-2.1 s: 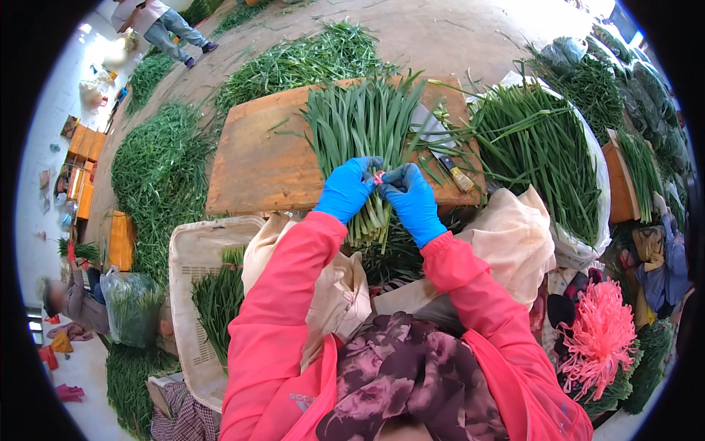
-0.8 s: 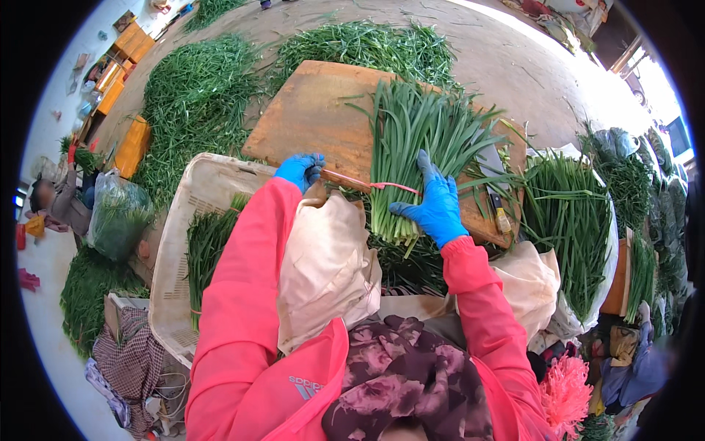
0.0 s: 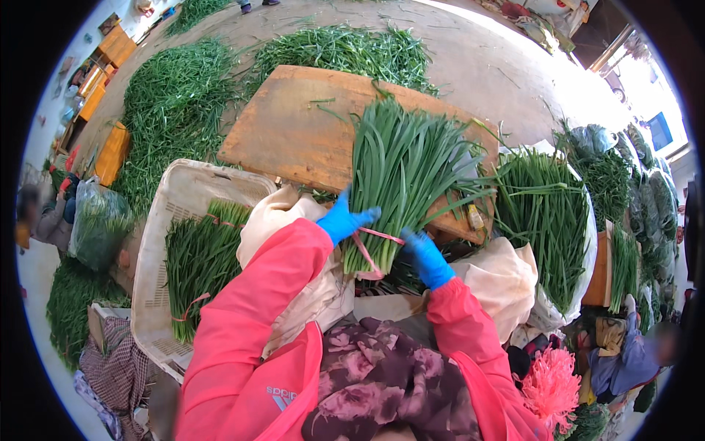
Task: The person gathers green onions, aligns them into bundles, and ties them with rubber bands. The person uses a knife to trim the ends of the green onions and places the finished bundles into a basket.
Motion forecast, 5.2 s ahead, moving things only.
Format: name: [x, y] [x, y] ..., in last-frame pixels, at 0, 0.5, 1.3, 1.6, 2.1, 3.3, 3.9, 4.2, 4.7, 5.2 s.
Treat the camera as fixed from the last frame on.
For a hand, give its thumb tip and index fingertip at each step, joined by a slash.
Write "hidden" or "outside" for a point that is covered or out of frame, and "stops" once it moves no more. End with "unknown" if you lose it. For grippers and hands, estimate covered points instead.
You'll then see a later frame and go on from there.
tied bundle of green onions: [397, 182] [413, 123] [425, 89] [425, 86] [416, 161] [414, 172] [418, 167] [423, 178] [435, 156] [448, 186]
pink tie band: [377, 235] [399, 207] [400, 172] [398, 172] [378, 203] [388, 184] [366, 158] [401, 183] [407, 178] [397, 217]
left hand: [378, 205]/[359, 182] [418, 156]/[394, 119] [434, 103]/[429, 71] [433, 98]/[423, 69] [453, 130]/[438, 117] [345, 208]/[371, 197] [340, 198]/[339, 179] [391, 180]/[390, 171] [413, 166]/[407, 158] [390, 211]/[404, 163]
right hand: [402, 229]/[394, 221] [399, 184]/[419, 141] [407, 117]/[430, 78] [408, 114]/[424, 84] [433, 140]/[426, 136] [408, 212]/[418, 212] [364, 171]/[369, 160] [403, 144]/[389, 153] [442, 145]/[425, 164] [402, 242]/[388, 250]

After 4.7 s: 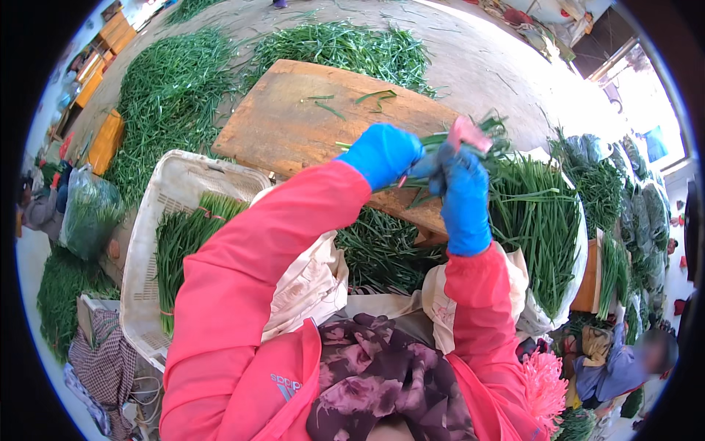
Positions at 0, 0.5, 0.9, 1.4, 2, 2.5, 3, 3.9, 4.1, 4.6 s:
tied bundle of green onions: [435, 160] [444, 189] [452, 196] [426, 195] [429, 193] [438, 194] [430, 189] stops
pink tie band: [405, 180] [393, 218] [399, 191] [388, 202] stops
left hand: [411, 168]/[406, 160] [385, 211]/[402, 164] [394, 190]/[402, 188] [388, 305]/[397, 278] [380, 235]/[376, 222] [364, 193]/[372, 189] [200, 147]/[200, 142] [371, 189]/[378, 186] [329, 165]/[329, 160] [353, 184]/[349, 169]
right hand: [444, 150]/[426, 167] [398, 243]/[384, 250] [406, 214]/[390, 217] [403, 205]/[422, 139] [395, 205]/[391, 165] [392, 199]/[389, 164] [395, 193]/[386, 162] [395, 194]/[388, 167] [394, 193]/[386, 165] [403, 215]/[401, 168]

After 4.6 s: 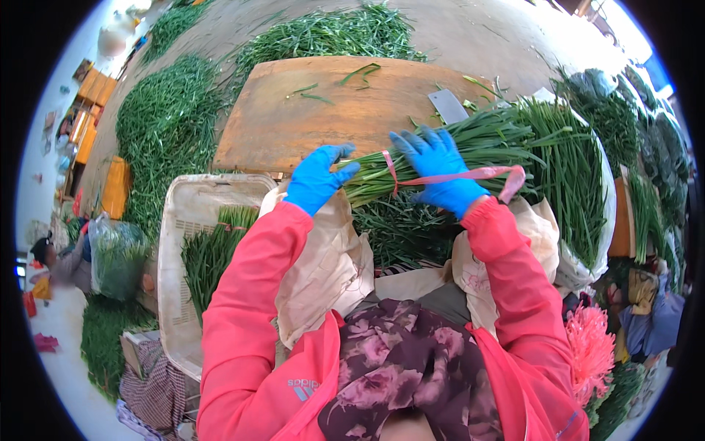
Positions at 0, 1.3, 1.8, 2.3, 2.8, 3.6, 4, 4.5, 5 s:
tied bundle of green onions: [438, 157] [433, 160] [432, 160] [430, 161] [436, 152] [343, 99] [328, 149] [328, 151] [327, 154]
pink tie band: [392, 173] [401, 169] [404, 163] [408, 157] [411, 150] [353, 121] [324, 109] stops
cleaver with yellowish handle: [448, 108] [448, 108] [448, 108] [448, 108] [448, 108] [469, 125] [462, 124] [419, 162] [423, 161]
left hand: [356, 164]/[350, 149] [336, 137]/[347, 131] [319, 139]/[337, 121] [317, 139]/[339, 127] [271, 156]/[289, 138] [390, 120]/[390, 41] [375, 179]/[390, 117] [395, 177]/[396, 132] [394, 168]/[389, 138]
right hand: [415, 185]/[401, 136] [447, 98]/[440, 91] [382, 170]/[383, 166] [360, 191]/[348, 163] [414, 169]/[410, 122] [453, 159]/[465, 136] [467, 164]/[475, 152] [413, 202]/[423, 181] [412, 212]/[421, 195]

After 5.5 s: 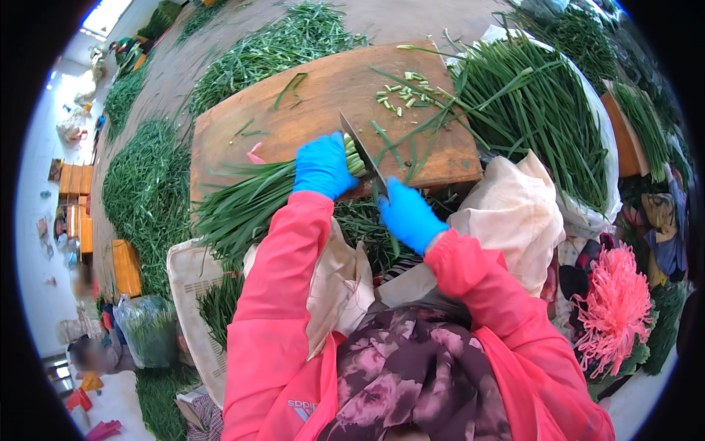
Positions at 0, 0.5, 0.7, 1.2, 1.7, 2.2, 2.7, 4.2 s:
tied bundle of green onions: [278, 190] [266, 180] [205, 160] [231, 180] [250, 175] [241, 176] hidden [238, 182]
pink tie band: [256, 154] [285, 173] [200, 155] [154, 189] [186, 193] [169, 205] hidden [167, 202]
cleaver with yellowish handle: [363, 154] [385, 136] [345, 169] stops
left hand: [359, 180]/[336, 139] [303, 185]/[284, 142] [226, 148]/[195, 116] [149, 202]/[155, 181] [182, 204]/[192, 185] [166, 219]/[172, 192] unknown
right hand: [385, 196]/[387, 189] [408, 174]/[416, 134] [351, 175]/[364, 106] [419, 247]/[426, 240] [259, 213]/[270, 225] [358, 306]/[368, 316] [328, 189]/[332, 167] [341, 166]/[338, 155]

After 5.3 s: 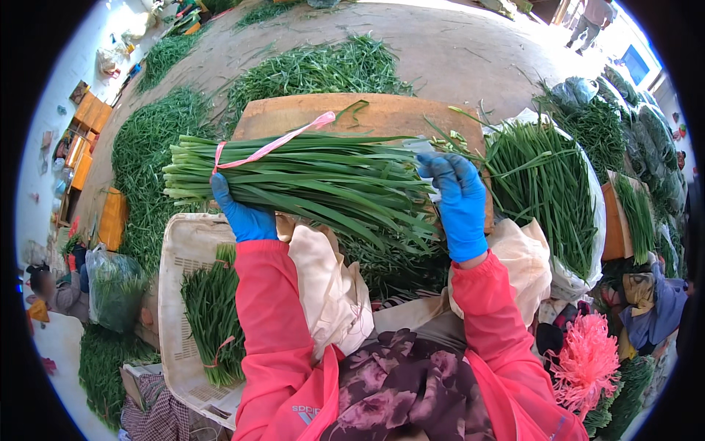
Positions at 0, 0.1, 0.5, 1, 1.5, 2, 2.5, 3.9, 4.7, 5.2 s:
tied bundle of green onions: [297, 179] [296, 181] [299, 183] [296, 180] [293, 181] [300, 177] [291, 175] [289, 175] [315, 157] [316, 189]
pink tie band: [218, 159] [220, 160] [221, 158] [222, 158] [221, 162] [222, 162] [225, 159] [225, 165] [278, 132] [245, 137]
left hand: [212, 179]/[230, 154] [213, 178]/[231, 155] [215, 178]/[233, 154] [214, 174]/[231, 152] [216, 176]/[228, 155] [216, 175]/[230, 157] [218, 175]/[233, 157] [219, 180]/[238, 162] [239, 191]/[242, 149] [260, 160]/[280, 148]
right hand: [431, 165]/[426, 154] [406, 172]/[403, 154] [409, 153]/[402, 150] [391, 191]/[386, 178] [412, 212]/[412, 182] [456, 178]/[444, 177] [391, 181]/[390, 173] [379, 187]/[380, 176] [390, 207]/[390, 166] [400, 234]/[392, 219]

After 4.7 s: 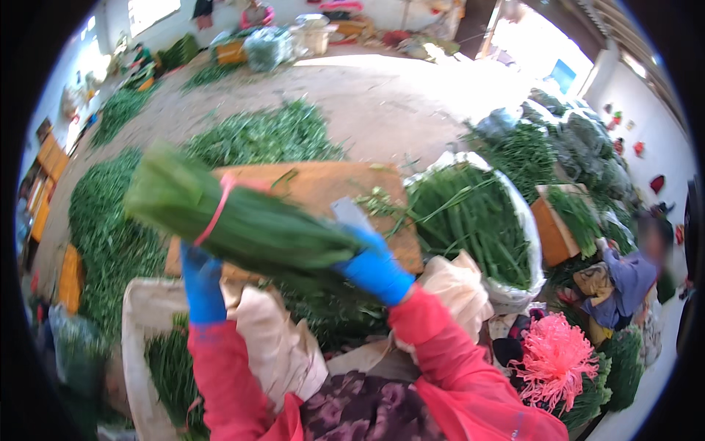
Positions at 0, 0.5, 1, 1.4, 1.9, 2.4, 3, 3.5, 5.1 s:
tied bundle of green onions: [248, 229] [253, 257] [222, 242] [174, 292] [182, 391] hidden hidden hidden hidden
pink tie band: [217, 209] [190, 213] [157, 258] [144, 340] [190, 431] hidden hidden hidden hidden
handful of loose green onions: [468, 215] [468, 215] [468, 215] [468, 215] [468, 215] [468, 215] [468, 215] [456, 209] [427, 218]
left hand: [189, 261]/[188, 223] [203, 233]/[220, 221] [169, 246]/[182, 225] [142, 325]/[147, 301] [192, 420]/[199, 413] [190, 407]/[198, 407] [152, 356]/[153, 358] [388, 265]/[392, 260] [418, 236]/[411, 234]
right hand: [314, 265]/[309, 231] [331, 288]/[323, 276] [370, 282]/[364, 275] [373, 270]/[365, 264] [358, 280]/[351, 274] [337, 317]/[331, 310] [403, 314]/[395, 300] [468, 193]/[492, 180] [426, 203]/[439, 200]

